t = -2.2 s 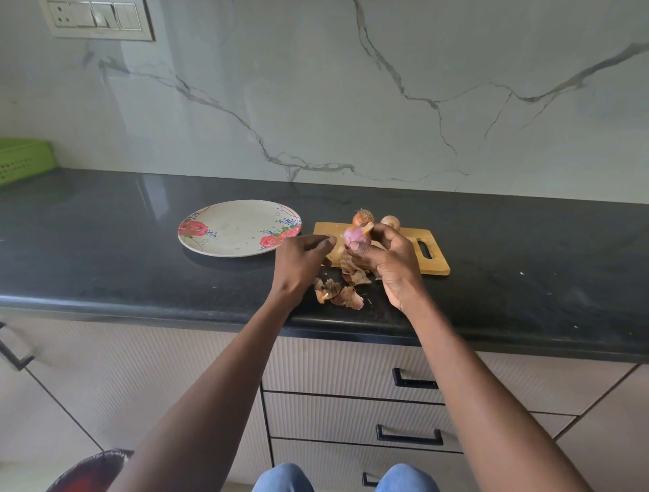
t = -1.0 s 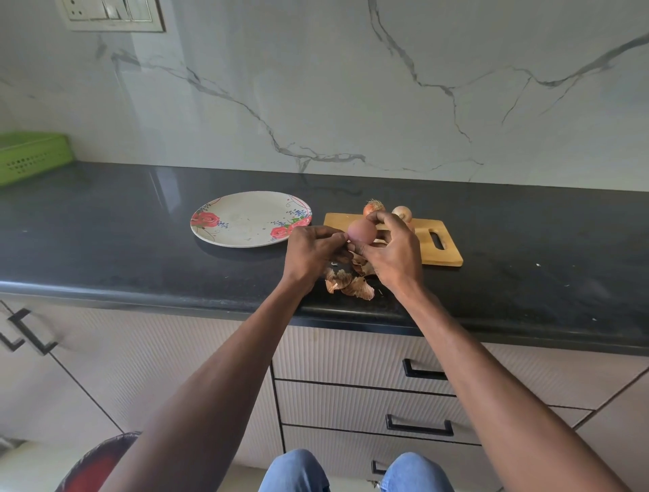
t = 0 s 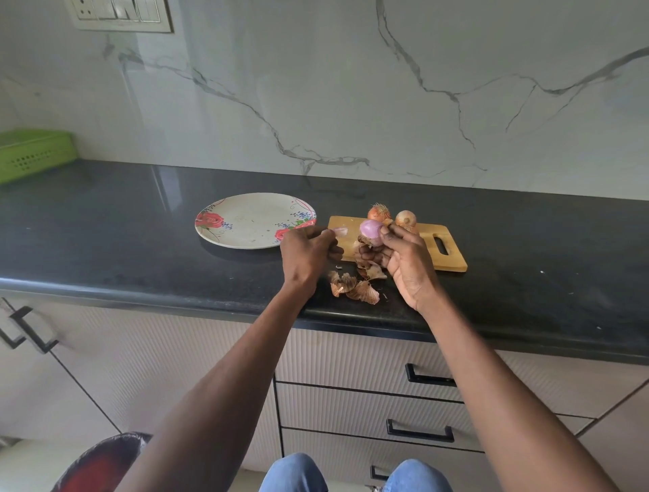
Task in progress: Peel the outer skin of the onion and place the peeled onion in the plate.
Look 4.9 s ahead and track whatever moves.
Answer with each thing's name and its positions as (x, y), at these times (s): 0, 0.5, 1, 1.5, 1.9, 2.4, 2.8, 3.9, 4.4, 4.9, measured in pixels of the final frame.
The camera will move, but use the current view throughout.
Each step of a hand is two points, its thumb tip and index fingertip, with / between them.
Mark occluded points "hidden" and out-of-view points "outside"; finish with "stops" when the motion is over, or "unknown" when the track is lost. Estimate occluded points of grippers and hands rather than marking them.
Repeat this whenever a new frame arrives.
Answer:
left hand: (329, 237)/(337, 239) (351, 240)/(355, 233) (355, 241)/(358, 234) (351, 242)/(356, 251) (357, 236)/(359, 237) (350, 241)/(357, 238) (354, 238)/(357, 236) (355, 232)/(351, 240) (334, 231)/(336, 236) (355, 228)/(356, 238)
right hand: (378, 232)/(369, 232) (369, 248)/(366, 224) (361, 234)/(371, 215) (359, 241)/(368, 219) (365, 238)/(374, 215) (366, 242)/(371, 219) (364, 238)/(371, 218) (358, 245)/(366, 222) (369, 242)/(372, 224) (370, 238)/(370, 230)

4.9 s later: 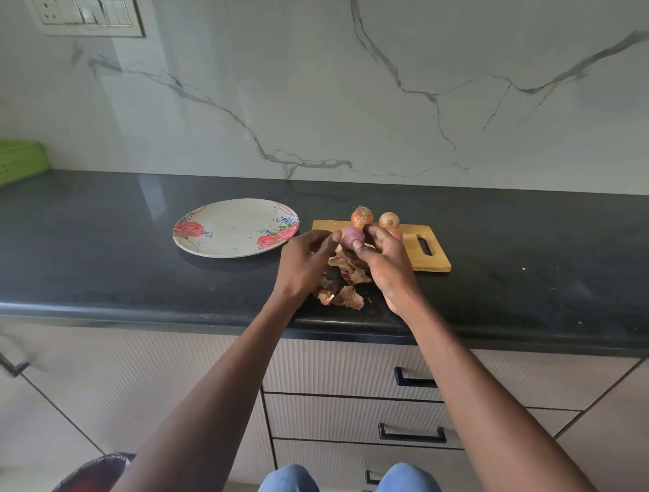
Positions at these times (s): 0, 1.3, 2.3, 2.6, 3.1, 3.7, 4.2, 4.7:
small purple onion: (352, 238) (350, 239) (350, 239) (348, 240) (349, 240) (348, 241) (353, 239) (341, 246)
left hand: (336, 232)/(338, 243) (332, 245)/(338, 233) (339, 245)/(342, 240) (332, 246)/(339, 244) (333, 246)/(340, 244) (334, 247)/(337, 246) (324, 243)/(332, 244) (335, 234)/(342, 237)
right hand: (353, 242)/(353, 234) (348, 247)/(354, 223) (342, 245)/(351, 220) (341, 249)/(349, 222) (342, 248)/(351, 219) (342, 247)/(349, 220) (344, 242)/(353, 224) (350, 241)/(350, 237)

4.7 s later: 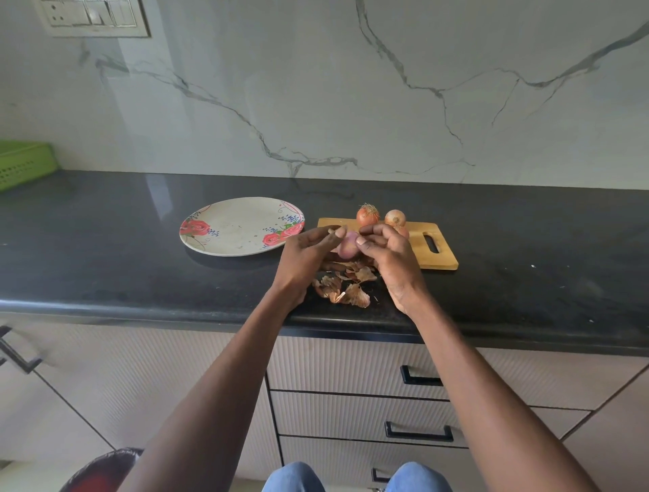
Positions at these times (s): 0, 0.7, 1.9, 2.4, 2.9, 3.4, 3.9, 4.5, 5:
small purple onion: (347, 244) (345, 238) (340, 238) (341, 246) (336, 249) (337, 250) (336, 249) (335, 247) (328, 238)
left hand: (340, 232)/(348, 235) (350, 247)/(337, 232) (329, 239)/(333, 231) (336, 228)/(350, 245) (333, 228)/(348, 245) (334, 227)/(348, 246) (334, 224)/(347, 243) (330, 230)/(343, 245) (316, 226)/(328, 237)
right hand: (355, 239)/(356, 235) (360, 243)/(359, 238) (372, 244)/(367, 238) (347, 248)/(348, 241) (344, 256)/(343, 249) (344, 255)/(342, 249) (349, 248)/(345, 239) (354, 248)/(350, 250) (356, 247)/(353, 248)

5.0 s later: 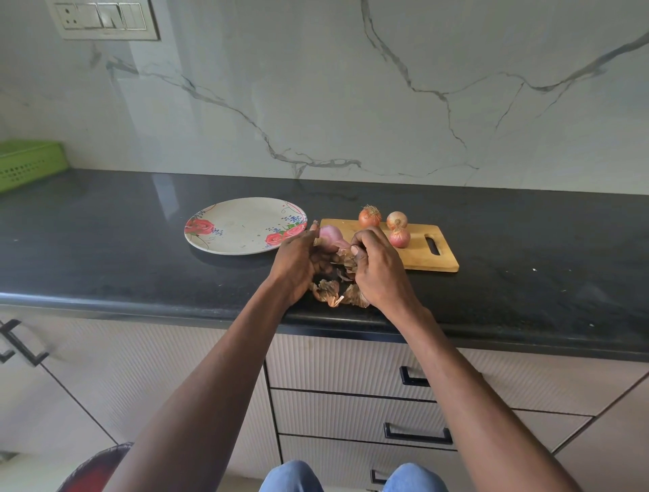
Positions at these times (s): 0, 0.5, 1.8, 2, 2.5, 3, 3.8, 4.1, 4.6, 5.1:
small purple onion: (330, 238) (336, 244) (319, 239) (306, 232) (328, 235) (331, 238) stops
pile of brown onion skins: (340, 285) (340, 285) (340, 285) (329, 284) (342, 263) stops
left hand: (317, 226)/(329, 237) (335, 227)/(337, 236) (311, 231)/(320, 234) (300, 226)/(307, 231) (318, 233)/(325, 228) (320, 232)/(328, 232) (324, 235)/(330, 236) (325, 235)/(332, 237) (324, 235)/(331, 236) (326, 236)/(326, 233)
right hand: (357, 248)/(354, 249) (365, 243)/(361, 235) (338, 250)/(341, 248) (324, 283)/(326, 269) (358, 240)/(358, 232) (336, 236)/(341, 225) (343, 236)/(341, 237) (339, 231)/(339, 240) (340, 237)/(342, 232) (340, 239)/(340, 237)

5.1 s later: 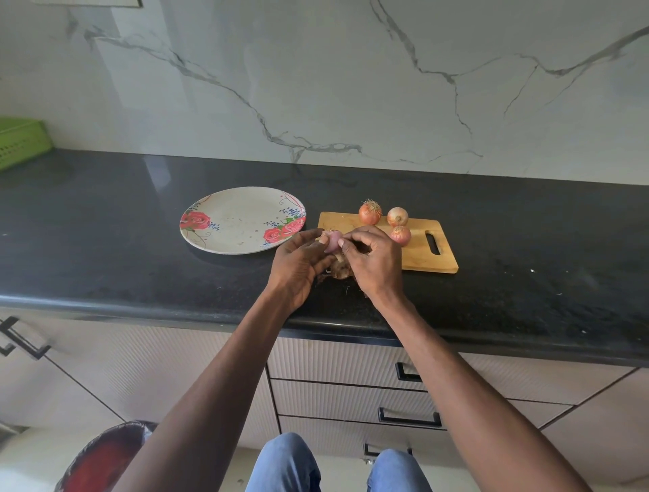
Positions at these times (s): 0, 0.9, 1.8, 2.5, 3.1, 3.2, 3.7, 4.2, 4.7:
right hand: (340, 241)/(341, 239) (338, 237)/(341, 233) (340, 240)/(341, 238) (342, 241)/(341, 244) (339, 248)/(340, 258) (340, 250)/(344, 261) (339, 242)/(346, 251) (338, 241)/(339, 232) (338, 240)/(338, 239)

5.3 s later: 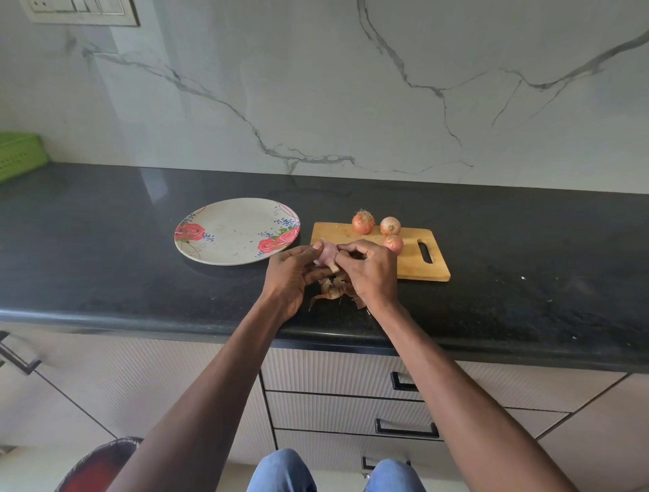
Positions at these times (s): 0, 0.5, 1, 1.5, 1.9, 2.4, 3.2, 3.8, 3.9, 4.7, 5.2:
small purple onion: (328, 255) (321, 250) (326, 253) (327, 253) (315, 245) (327, 247) (328, 251) stops
left hand: (321, 246)/(329, 251) (312, 233)/(325, 248) (323, 236)/(333, 250) (319, 240)/(333, 253) (302, 238)/(320, 248) (325, 243)/(326, 249) (329, 253)/(328, 240) (329, 253)/(333, 246) (331, 254)/(336, 247) (323, 247)/(332, 246) (324, 248)/(331, 247)
right hand: (329, 248)/(333, 251) (337, 247)/(336, 231) (340, 248)/(340, 245) (343, 250)/(344, 251) (345, 254)/(338, 248) (333, 247)/(335, 237) (341, 247)/(342, 243) (339, 250)/(343, 253) (339, 250)/(345, 254) (339, 246)/(345, 251) (343, 242)/(345, 253)

